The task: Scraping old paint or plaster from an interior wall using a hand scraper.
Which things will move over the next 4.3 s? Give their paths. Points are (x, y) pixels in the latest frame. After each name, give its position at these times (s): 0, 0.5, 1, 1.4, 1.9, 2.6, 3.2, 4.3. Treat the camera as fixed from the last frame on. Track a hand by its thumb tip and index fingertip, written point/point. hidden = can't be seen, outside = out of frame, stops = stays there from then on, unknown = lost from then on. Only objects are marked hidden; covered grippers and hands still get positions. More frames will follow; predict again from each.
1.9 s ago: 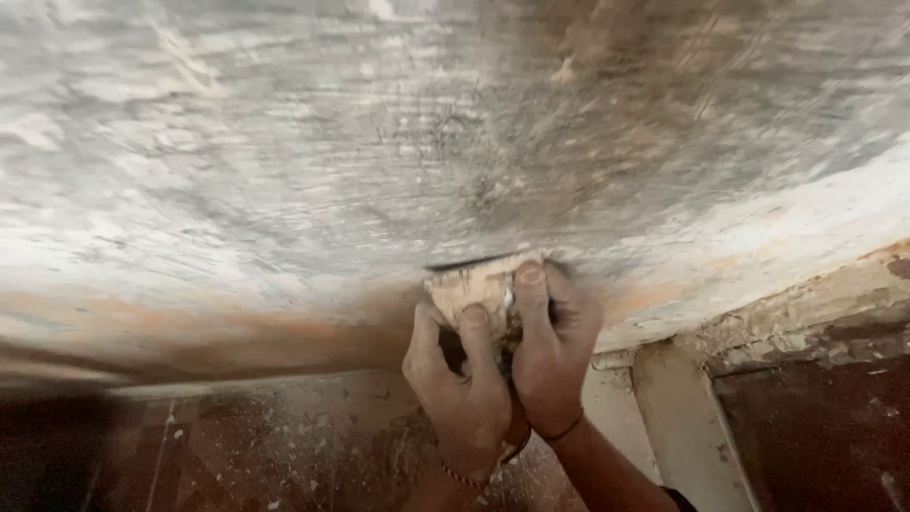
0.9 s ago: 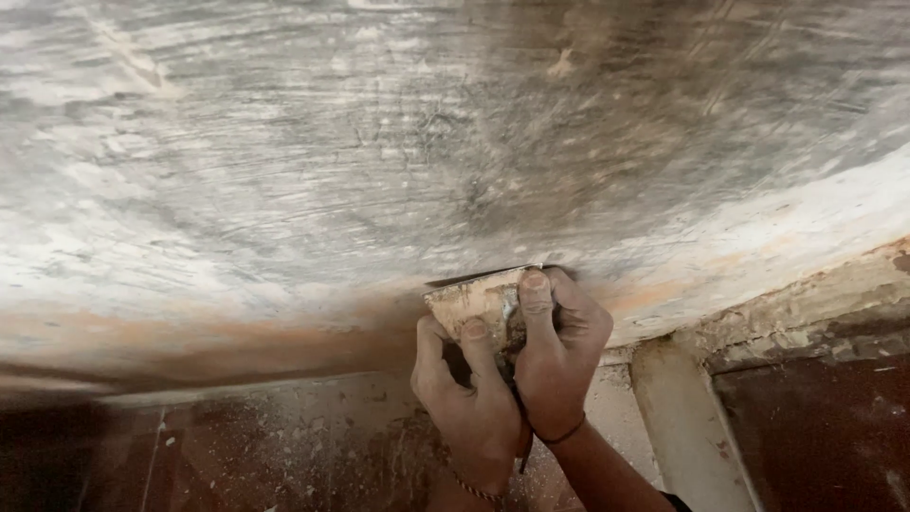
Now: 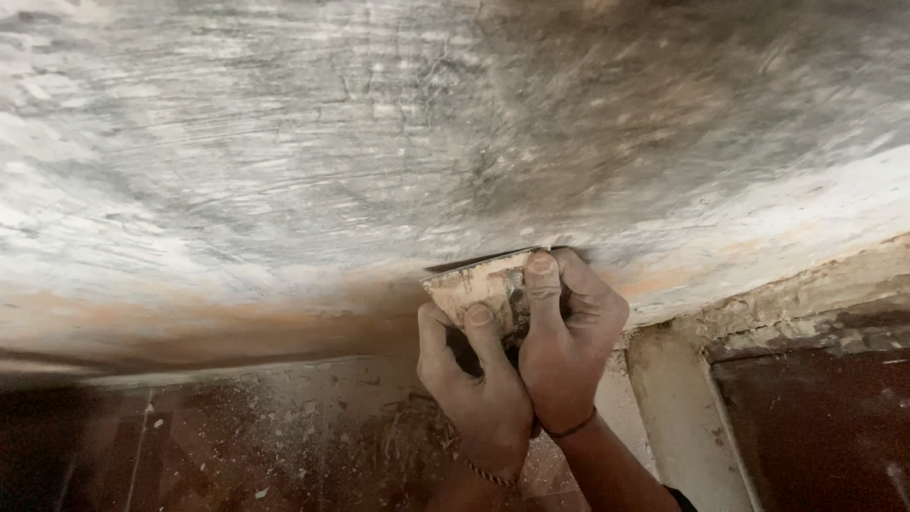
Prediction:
paint-crusted metal scraper: (488, 287) (472, 278) (472, 285) (465, 283) (473, 288) (462, 298) (463, 290) (457, 297)
left hand: (474, 303)/(481, 307) (463, 299)/(469, 302) (457, 307)/(468, 314) (452, 304)/(465, 301) (457, 307)/(465, 309) (453, 318)/(460, 311) (456, 306)/(465, 304) (452, 318)/(463, 310)
right hand: (540, 256)/(534, 308) (545, 245)/(523, 293) (531, 252)/(520, 303) (516, 247)/(509, 292) (534, 254)/(520, 304) (517, 258)/(507, 304) (527, 247)/(514, 298) (526, 253)/(509, 295)

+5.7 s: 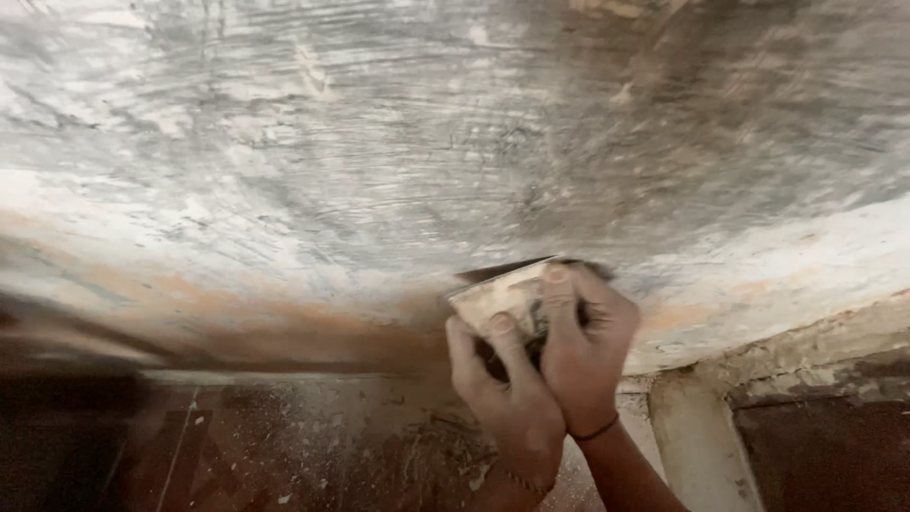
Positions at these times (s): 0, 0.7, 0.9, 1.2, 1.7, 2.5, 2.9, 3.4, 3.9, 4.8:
paint-crusted metal scraper: (508, 299) (508, 316) (525, 309) (515, 314) (537, 295) (542, 294) (545, 304) (540, 309) (544, 297) (538, 275)
left hand: (495, 311)/(508, 311) (352, 180)/(311, 135) (354, 186)/(345, 127) (361, 188)/(352, 131) (529, 274)/(524, 273) (539, 270)/(526, 288) (535, 259)/(519, 295) (528, 262)/(508, 293) (529, 254)/(512, 288) (529, 256)/(512, 286)
right hand: (558, 268)/(539, 300) (565, 279)/(537, 293) (565, 275)/(541, 295) (563, 274)/(545, 290) (553, 266)/(553, 292) (562, 264)/(559, 288) (555, 256)/(558, 283) (549, 259)/(554, 272) (555, 251)/(561, 279) (548, 250)/(555, 271)

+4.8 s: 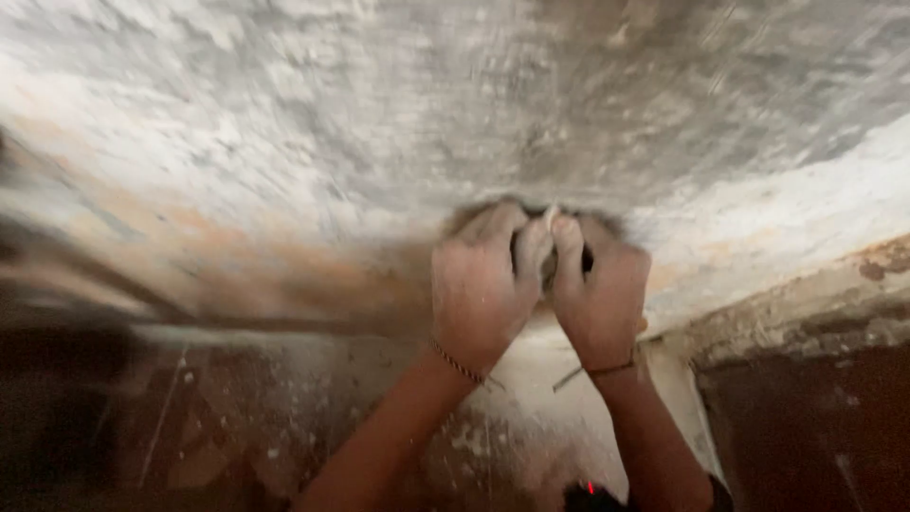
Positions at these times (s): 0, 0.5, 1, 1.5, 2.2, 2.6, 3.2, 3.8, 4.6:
paint-crusted metal scraper: (549, 250) (544, 267) (549, 271) (427, 280) (333, 251) (328, 274) (316, 267) (347, 242) (345, 244)
left hand: (544, 230)/(526, 259) (547, 231)/(529, 257) (390, 199)/(396, 202) (306, 289)/(321, 270) (296, 270)/(320, 284) (284, 275)/(309, 283) (285, 274)/(310, 280) (322, 270)/(351, 278) (316, 271)/(340, 260)
right hand: (559, 227)/(561, 250) (564, 231)/(559, 254) (572, 233)/(556, 245) (446, 237)/(455, 253) (355, 235)/(353, 260) (346, 238)/(351, 259) (341, 244)/(345, 266) (376, 229)/(381, 246) (370, 234)/(375, 248)

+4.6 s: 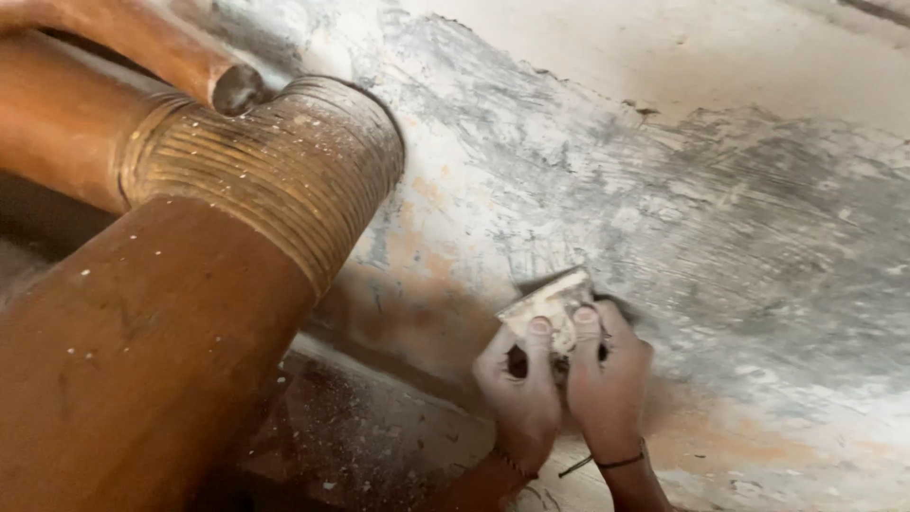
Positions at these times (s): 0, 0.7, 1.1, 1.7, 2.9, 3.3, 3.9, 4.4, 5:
paint-crusted metal scraper: (556, 309) (549, 307) (575, 269) (576, 287) (530, 288) (511, 276) (517, 297) (503, 294) (490, 279)
left hand: (532, 321)/(548, 319) (535, 319)/(552, 323) (554, 287)/(577, 299) (557, 303)/(569, 322) (507, 290)/(526, 317) (484, 276)/(503, 303) (481, 286)/(505, 310) (464, 279)/(471, 322) (450, 264)/(456, 304)
right hand: (580, 310)/(568, 320) (586, 308)/(576, 322) (614, 281)/(605, 304) (603, 299)/(598, 318) (543, 285)/(546, 289) (516, 335)/(541, 286) (517, 361)/(526, 347) (495, 350)/(506, 347) (474, 333)/(486, 311)

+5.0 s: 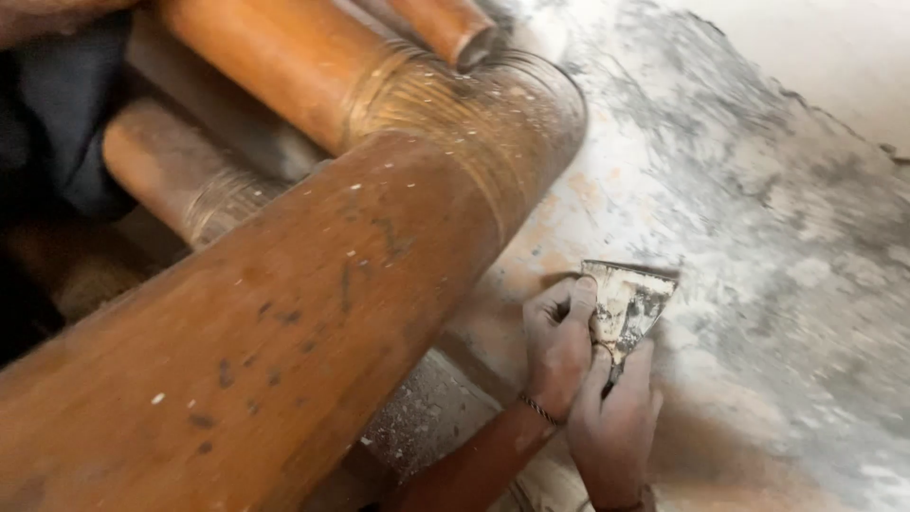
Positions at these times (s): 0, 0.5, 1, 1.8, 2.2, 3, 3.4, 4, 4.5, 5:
paint-crusted metal scraper: (624, 302) (617, 287) (614, 279) (609, 301) (607, 302) (610, 275) (622, 297) (635, 307) (619, 318) (630, 304)
left hand: (585, 279)/(584, 317) (577, 272)/(578, 308) (574, 273)/(589, 295) (575, 278)/(592, 307) (567, 277)/(577, 294) (584, 277)/(591, 305) (584, 269)/(586, 301) (597, 278)/(593, 312) (570, 260)/(581, 290) (590, 280)/(593, 313)
right hand: (600, 348)/(611, 330) (597, 345)/(606, 319) (593, 336)/(611, 305) (581, 355)/(603, 328) (589, 334)/(602, 303) (596, 328)/(606, 290) (601, 345)/(613, 306) (605, 346)/(615, 313) (598, 354)/(610, 316) (601, 344)/(608, 317)

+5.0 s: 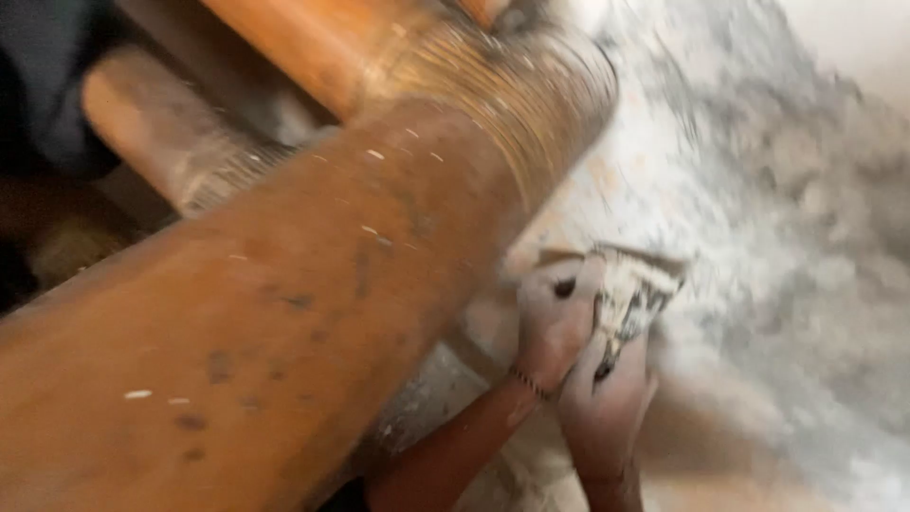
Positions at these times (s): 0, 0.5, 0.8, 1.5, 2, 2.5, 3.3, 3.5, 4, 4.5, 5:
paint-crusted metal scraper: (631, 290) (619, 303) (607, 292) (614, 291) (621, 233) (595, 281) (605, 273) (604, 256) (607, 414) (661, 437) (664, 438)
left hand: (590, 263)/(591, 297) (582, 273)/(587, 289) (570, 263)/(565, 303) (577, 253)/(572, 287) (573, 278)/(579, 303) (560, 249)/(564, 281) (564, 235)/(554, 276) (564, 226)/(560, 271) (580, 400)/(571, 405) (636, 411)/(647, 428) (645, 414)/(651, 434)
right hand: (598, 331)/(607, 303) (581, 340)/(592, 305) (585, 334)/(585, 304) (593, 316)/(597, 278) (595, 349)/(589, 314) (592, 314)/(582, 284) (588, 304)/(584, 267) (593, 299)/(589, 265) (619, 434)/(617, 426) (659, 461)/(665, 469) (653, 459)/(672, 466)

